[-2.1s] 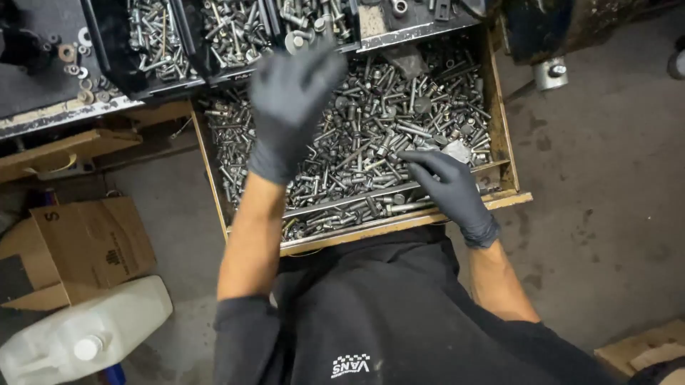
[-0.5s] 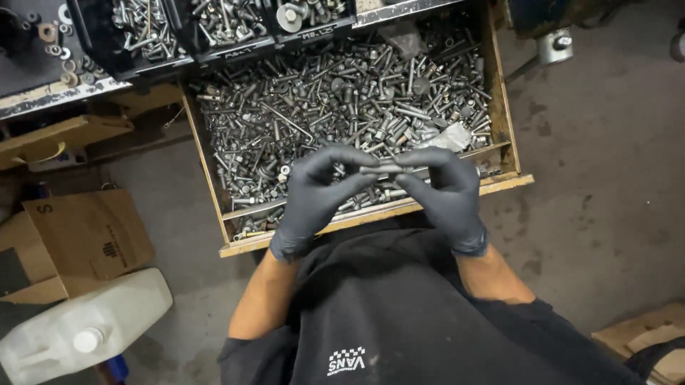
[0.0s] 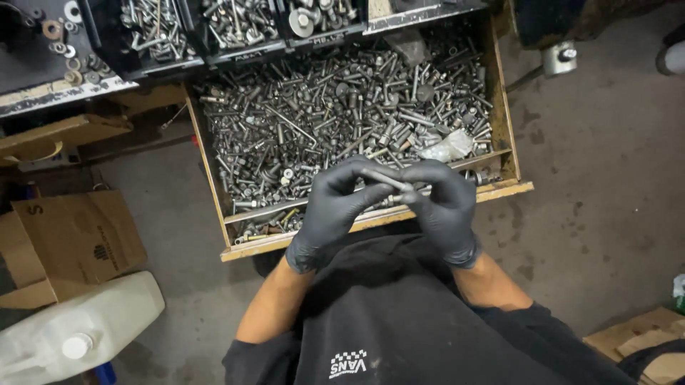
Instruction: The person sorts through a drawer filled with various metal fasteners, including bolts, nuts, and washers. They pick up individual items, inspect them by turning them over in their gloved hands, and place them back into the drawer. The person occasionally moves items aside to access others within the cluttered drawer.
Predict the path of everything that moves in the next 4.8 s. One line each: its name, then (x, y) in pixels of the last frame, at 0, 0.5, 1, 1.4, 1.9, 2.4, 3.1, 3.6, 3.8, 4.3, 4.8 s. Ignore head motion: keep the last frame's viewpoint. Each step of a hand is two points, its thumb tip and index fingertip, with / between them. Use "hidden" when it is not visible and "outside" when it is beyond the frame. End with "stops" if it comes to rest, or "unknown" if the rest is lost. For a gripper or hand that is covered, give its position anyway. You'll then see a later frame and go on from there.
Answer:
long thick steel bolt: (386, 180) (342, 20) hidden hidden hidden hidden hidden hidden hidden hidden hidden
very long thin bolt: (290, 124) (290, 124) (290, 124) (290, 124) (290, 124) (280, 129) (289, 159) (296, 178) (297, 171) (221, 24) hidden
short shiny bolt: hidden hidden hidden hidden hidden hidden (337, 189) (345, 203) (343, 197) hidden hidden
left hand: (398, 188)/(396, 175) (323, 134)/(326, 119) (266, 165)/(260, 154) (264, 125)/(260, 103) (280, 119)/(274, 106) (283, 127)/(280, 120) (276, 133)/(263, 126) (280, 162)/(266, 155) (272, 151)/(259, 143) (217, 135)/(212, 125) (282, 137)/(274, 119)
right hand: (400, 191)/(404, 174) (336, 59)/(348, 40) (351, 96)/(346, 82) (358, 120)/(350, 110) (319, 148)/(315, 132) (301, 155)/(294, 149) (333, 201)/(326, 179) (337, 209)/(331, 202) (334, 202)/(328, 194) (269, 52)/(257, 11) (294, 152)/(283, 122)

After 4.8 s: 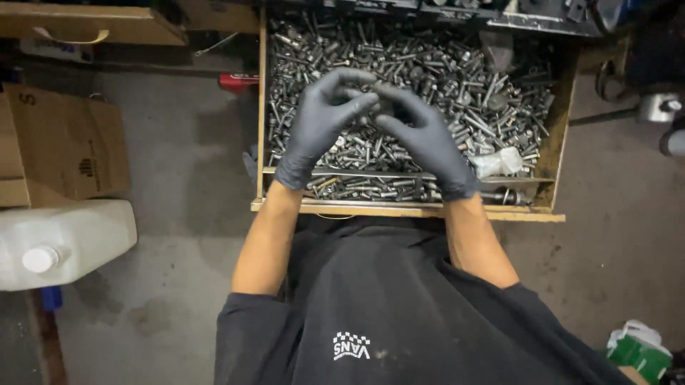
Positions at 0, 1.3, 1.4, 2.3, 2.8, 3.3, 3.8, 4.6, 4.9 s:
left hand: (375, 101)/(372, 80) (346, 129)/(338, 117) (351, 136)/(338, 126) (375, 142)/(380, 123) (388, 130)/(385, 121) (285, 113)/(287, 101) (286, 124)/(284, 118) (297, 123)/(289, 103) (290, 91)/(293, 87)
right hand: (380, 120)/(376, 87) (434, 119)/(427, 104) (430, 123)/(423, 108) (398, 138)/(401, 126) (404, 155)/(412, 138) outside (371, 111)/(362, 95) (405, 127)/(397, 100) (396, 141)/(387, 123)

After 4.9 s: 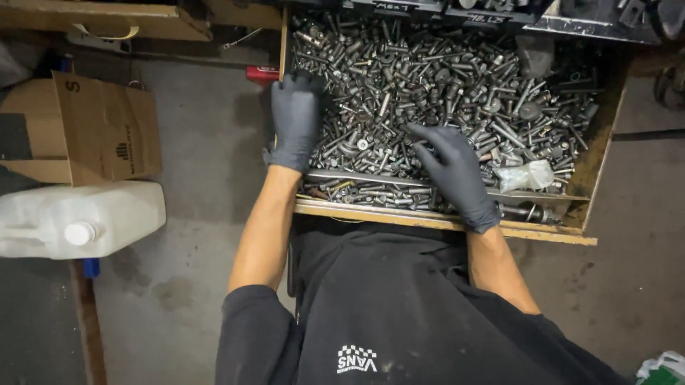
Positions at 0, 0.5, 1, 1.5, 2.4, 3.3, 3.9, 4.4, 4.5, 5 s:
small dark screw: hidden hidden (333, 87) (348, 128) (371, 143) hidden hidden hidden hidden hidden
left hand: (312, 90)/(315, 87) (320, 88)/(322, 83) (330, 92)/(337, 80) (349, 150)/(350, 124) (371, 148)/(371, 135) (368, 3)/outside (314, 101)/(318, 106) (348, 106)/(334, 101) (360, 125)/(351, 115) (333, 107)/(331, 100)
right hand: (415, 149)/(406, 130) (408, 155)/(400, 136) (425, 147)/(417, 130) (411, 181)/(411, 167) (398, 179)/(401, 145) (438, 147)/(430, 129) (444, 137)/(433, 121) (424, 148)/(419, 127) (404, 163)/(408, 128) (393, 205)/(382, 197)

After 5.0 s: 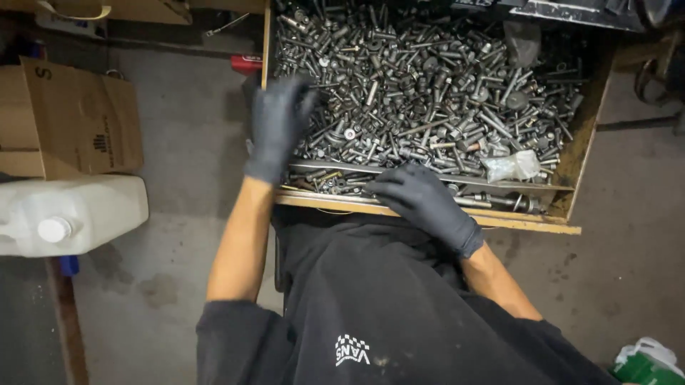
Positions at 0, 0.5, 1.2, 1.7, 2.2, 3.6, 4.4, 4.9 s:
short dark steel bolt: hidden hidden (401, 170) (413, 171) (413, 180) (426, 187) (426, 194) (413, 187)
left hand: (319, 94)/(317, 87) (316, 72)/(314, 72) (400, 181)/(394, 163) (401, 176)/(404, 165) (403, 179)/(405, 165) (430, 193)/(430, 178) (411, 199)/(414, 182) (403, 194)/(405, 175)
right hand: (381, 194)/(370, 187) (397, 169)/(388, 154) (402, 174)/(406, 154) (407, 176)/(414, 161) (415, 182)/(414, 178) (419, 195)/(420, 177) (427, 195)/(433, 180) (414, 189)/(421, 172)

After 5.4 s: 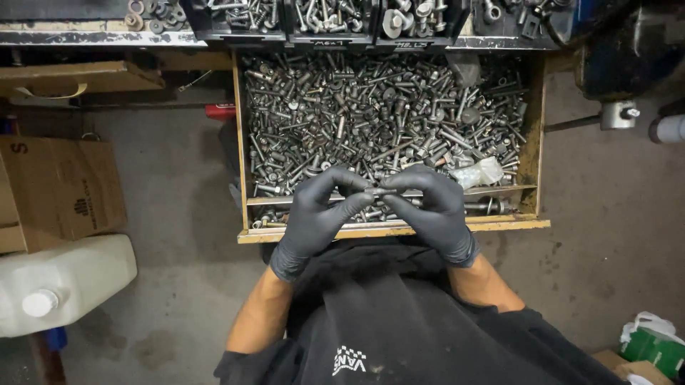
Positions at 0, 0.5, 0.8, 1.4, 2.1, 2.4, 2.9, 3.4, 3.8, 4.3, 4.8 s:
short dark steel bolt: (380, 191) (460, 94) hidden hidden hidden hidden hidden hidden hidden hidden hidden
small steel bolt: hidden hidden hidden (290, 105) (358, 153) (406, 95) hidden hidden hidden hidden hidden
bolt with wide washer: hidden hidden hidden hidden hidden hidden hidden hidden hidden (321, 125) (371, 195)
socket head bolt: hidden hidden hidden hidden hidden hidden hidden hidden hidden (312, 113) (365, 182)
left hand: (373, 196)/(367, 184) (359, 163)/(361, 153) (354, 161)/(358, 149) (288, 129)/(291, 98) (354, 153)/(351, 151) (319, 153)/(308, 122) (265, 141)/(261, 127) (290, 101)/(280, 80) (277, 88)/(280, 83) (331, 131)/(324, 106) (382, 206)/(369, 178)
right hand: (382, 194)/(384, 179) (460, 97)/(473, 95) outside (445, 116)/(442, 102) (355, 160)/(356, 133) (390, 96)/(404, 71) (426, 79)/(426, 62) (423, 115)/(418, 99) (429, 127)/(421, 112) (402, 151)/(401, 130) (373, 208)/(383, 188)

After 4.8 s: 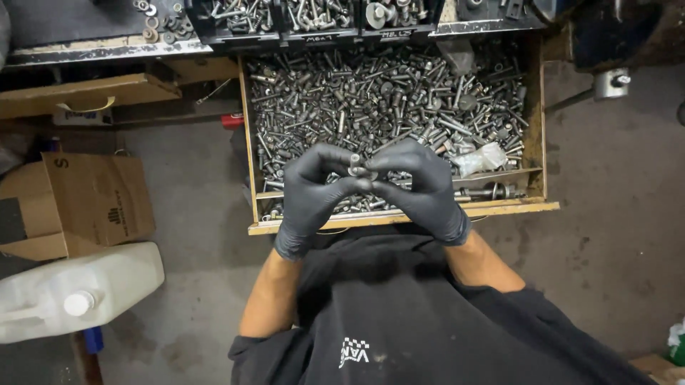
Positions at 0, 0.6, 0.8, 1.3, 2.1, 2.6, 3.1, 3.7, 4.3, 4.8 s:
bolt with wide washer: (361, 171) (381, 179) (387, 188) (390, 191) (492, 25) hidden hidden hidden hidden hidden
socket head bolt: (355, 160) (363, 181) (367, 192) (369, 200) (370, 127) (372, 110) (364, 135) hidden hidden hidden
left hand: (374, 183)/(359, 156) (390, 205)/(378, 180) (390, 209)/(381, 181) (388, 210)/(377, 185) (366, 121)/(386, 133) (367, 110)/(384, 109) (346, 134)/(348, 132) (298, 180)/(301, 164) (322, 177)/(316, 162) (345, 192)/(337, 176)
right hand: (363, 183)/(369, 161) (385, 195)/(387, 176) (390, 204)/(391, 183) (395, 210)/(394, 188) (485, 31)/(492, 30) (445, 64)/(445, 49) (361, 148)/(359, 122) (366, 183)/(352, 169) (365, 198)/(352, 190) (340, 199)/(333, 167)

